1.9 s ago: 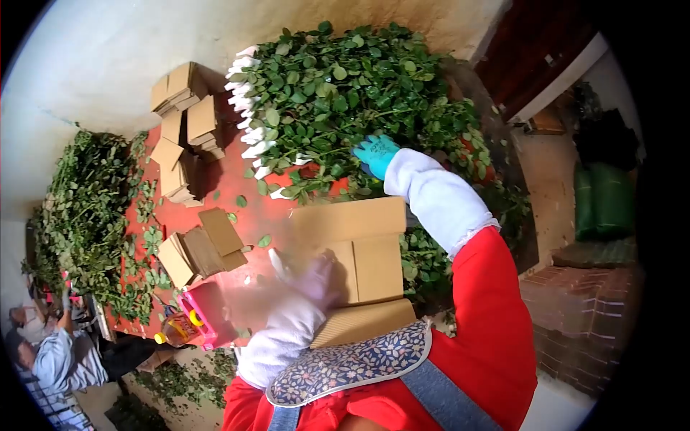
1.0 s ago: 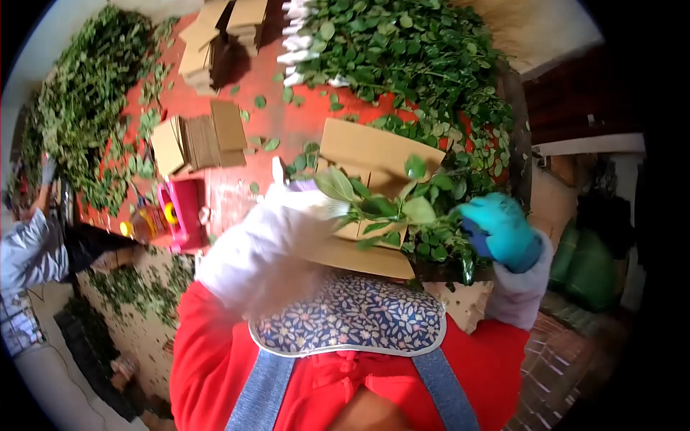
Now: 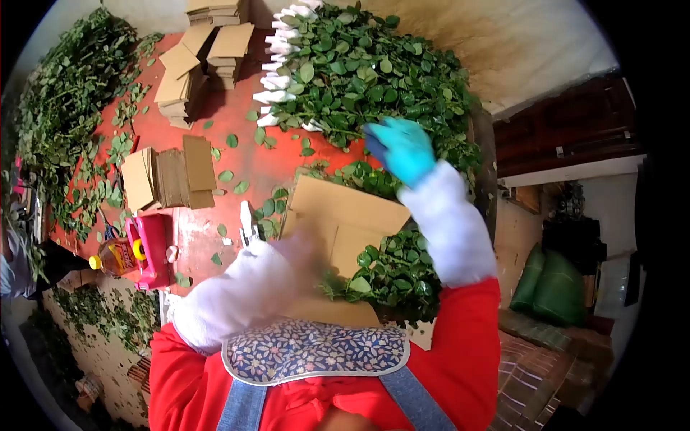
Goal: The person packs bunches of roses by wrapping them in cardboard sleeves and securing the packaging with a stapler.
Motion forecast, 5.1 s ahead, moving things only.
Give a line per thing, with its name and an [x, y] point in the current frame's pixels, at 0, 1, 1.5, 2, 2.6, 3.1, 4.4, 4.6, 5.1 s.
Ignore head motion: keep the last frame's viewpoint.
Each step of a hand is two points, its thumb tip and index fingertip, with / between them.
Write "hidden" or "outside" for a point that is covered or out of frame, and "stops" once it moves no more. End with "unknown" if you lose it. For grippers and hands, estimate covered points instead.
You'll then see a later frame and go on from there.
rose stem with white-netted bud: [345, 125] [394, 275] [377, 273] [375, 279] hidden hidden hidden hidden hidden
rose stem with white-netted bud: [364, 140] [364, 140] [364, 140] [366, 146] [359, 227] [361, 251] [348, 258] [347, 260] [356, 261]
left hand: [301, 284]/[311, 241] [299, 285]/[312, 231] [305, 287]/[314, 250] [311, 288]/[316, 268] [304, 282]/[311, 263] [307, 277]/[309, 268] [302, 282]/[319, 254] [303, 283]/[317, 255] [303, 284]/[312, 262]
right hand: [377, 140]/[376, 133] [436, 279]/[437, 278] [399, 292]/[397, 284] [365, 142]/[364, 132] [391, 249]/[389, 241] [372, 269]/[371, 262] [347, 253]/[350, 246] [347, 253]/[349, 244] [373, 156]/[367, 142]

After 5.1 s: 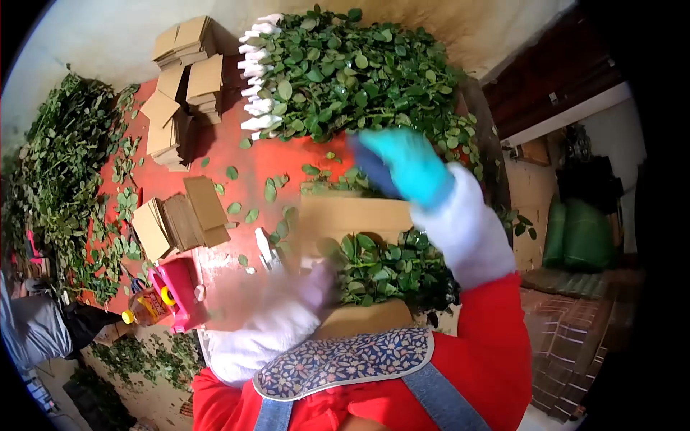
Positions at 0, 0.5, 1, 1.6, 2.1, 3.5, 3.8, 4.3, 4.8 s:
leafy stem with bare pink rose: hidden [384, 117] [374, 100] [418, 244] [420, 247] [401, 259] hidden hidden hidden
rose stem with white-netted bud: hidden hidden hidden [356, 181] [356, 181] [396, 219] [372, 250] [380, 242] [399, 249]
left hand: [330, 297]/[334, 274] [330, 300]/[331, 278] [332, 297]/[332, 272] [329, 299]/[330, 269] [328, 295]/[337, 260] [319, 298]/[324, 269] [325, 296]/[326, 265] [331, 298]/[331, 261] [331, 293]/[338, 256]
right hand: [367, 161]/[358, 148] [388, 116]/[382, 107] [410, 110]/[410, 100] [461, 248]/[457, 246] [458, 255]/[454, 252] [441, 230]/[431, 216] [398, 258]/[391, 233] [337, 278]/[335, 248] [371, 275]/[365, 253]

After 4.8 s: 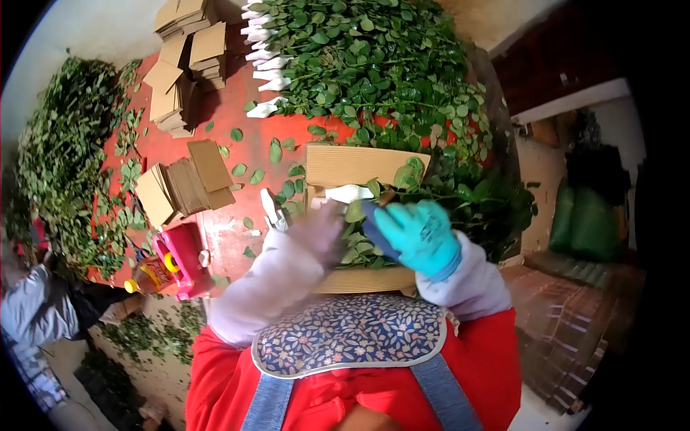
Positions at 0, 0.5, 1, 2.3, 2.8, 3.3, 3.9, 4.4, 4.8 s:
rose stem with white-netted bud: [410, 198] [408, 209] [396, 210] [393, 210] [386, 209] stops
white mesh bud sleeves: hidden hidden [337, 205] [329, 207] [305, 204] [331, 223] [325, 241] [318, 251] [298, 250]
left hand: [338, 252]/[346, 212] [335, 257]/[346, 215] [338, 237]/[333, 205] [319, 200]/[315, 199] [275, 201]/[276, 201] [316, 221]/[315, 221] [326, 244]/[322, 244] [318, 255]/[309, 245] [284, 254]/[279, 259]
right hand: [380, 229]/[374, 205] [380, 208]/[382, 200] [373, 210]/[373, 199] [372, 216]/[367, 202] [374, 214]/[371, 201] [375, 222]/[371, 216] [378, 237]/[367, 230] [376, 253]/[368, 245] [372, 249]/[366, 244]

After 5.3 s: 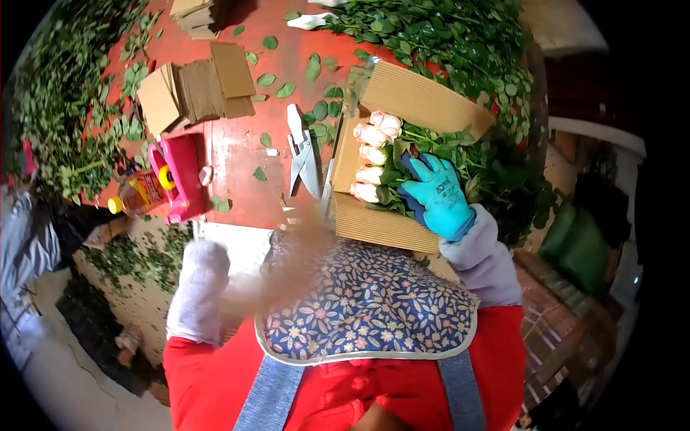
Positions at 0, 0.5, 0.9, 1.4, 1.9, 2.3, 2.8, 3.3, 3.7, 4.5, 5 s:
leafy stem with bare pink rose: [442, 149] [442, 149] [442, 149] [448, 149] [440, 154] [455, 151] [450, 148] [443, 154] [443, 151] [457, 153] hidden
rose stem with white-netted bud: [431, 156] [431, 156] [431, 156] [435, 160] hidden hidden hidden hidden hidden [449, 167] hidden
small cardboard divider: [158, 101] [158, 101] [158, 101] [158, 101] [158, 101] [158, 101] [158, 101] [158, 101] [158, 101] [138, 108] [396, 164]
left hand: [236, 234]/[236, 223] [363, 196]/[383, 170] [365, 192]/[377, 172] [364, 182]/[375, 169] [370, 188]/[392, 161] [363, 193]/[374, 157] [361, 189]/[368, 162] [369, 191]/[394, 139] [365, 199]/[386, 137] [126, 113]/[123, 114] [386, 174]/[374, 165]
right hand: [411, 197]/[405, 190] [410, 198]/[402, 188] [410, 180]/[407, 165] [412, 161]/[414, 149] [414, 166]/[414, 157] [423, 154]/[425, 149] [408, 141]/[408, 127] [411, 146]/[406, 123] [406, 145]/[406, 132] [447, 156]/[452, 132] [421, 161]/[414, 173]

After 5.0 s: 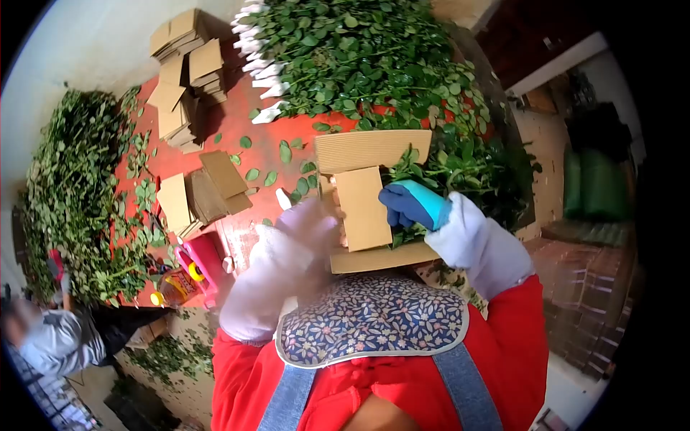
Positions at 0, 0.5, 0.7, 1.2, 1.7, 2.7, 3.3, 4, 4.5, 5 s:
large corrugated cardboard sleeve: [377, 201] [377, 201] [377, 201] [370, 201] [371, 189] [369, 188] [361, 188] [359, 207] [356, 206] [349, 208]
small cardboard divider: [362, 208] [359, 201] [364, 204] [370, 200] [351, 184] [351, 184] [351, 184] hidden hidden hidden
left hand: [342, 219]/[335, 216] [367, 230]/[363, 205] [359, 224]/[360, 211] [355, 221]/[351, 214] [358, 206]/[348, 195] [356, 238]/[347, 201] [352, 223]/[357, 182] [352, 221]/[345, 200] [329, 215]/[329, 220] [327, 218]/[329, 222]
right hand: [378, 197]/[379, 208] [373, 193]/[374, 206] [377, 200]/[385, 208] [381, 255]/[381, 248] [374, 210]/[373, 200] [426, 165]/[423, 153] [342, 153]/[344, 148] [358, 220]/[347, 205] [362, 224]/[350, 210] [368, 230]/[350, 209]

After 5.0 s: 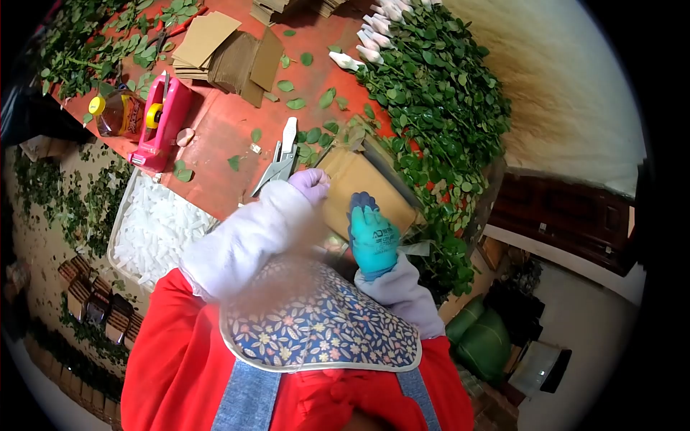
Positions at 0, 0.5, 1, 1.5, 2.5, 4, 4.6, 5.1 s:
large corrugated cardboard sleeve: [361, 197] [365, 202] [366, 207] [371, 205] [369, 206] [372, 209] [376, 208] [361, 202]
silver plier stapler: [277, 169] [277, 169] [277, 169] [277, 169] [287, 169] [316, 187] [306, 186] [281, 181]
left hand: [331, 186]/[328, 190] [336, 192]/[327, 179] [337, 194]/[336, 182] [343, 192]/[339, 188] [286, 199]/[286, 145] [305, 204]/[333, 197] [282, 185]/[292, 175] [259, 181]/[275, 171]
right hand: [352, 227]/[356, 198] [375, 228]/[381, 201] [421, 258]/[432, 241] [355, 240]/[371, 204] [355, 236]/[361, 207] [341, 236]/[355, 205] [359, 242]/[380, 215] [397, 239]/[406, 221]

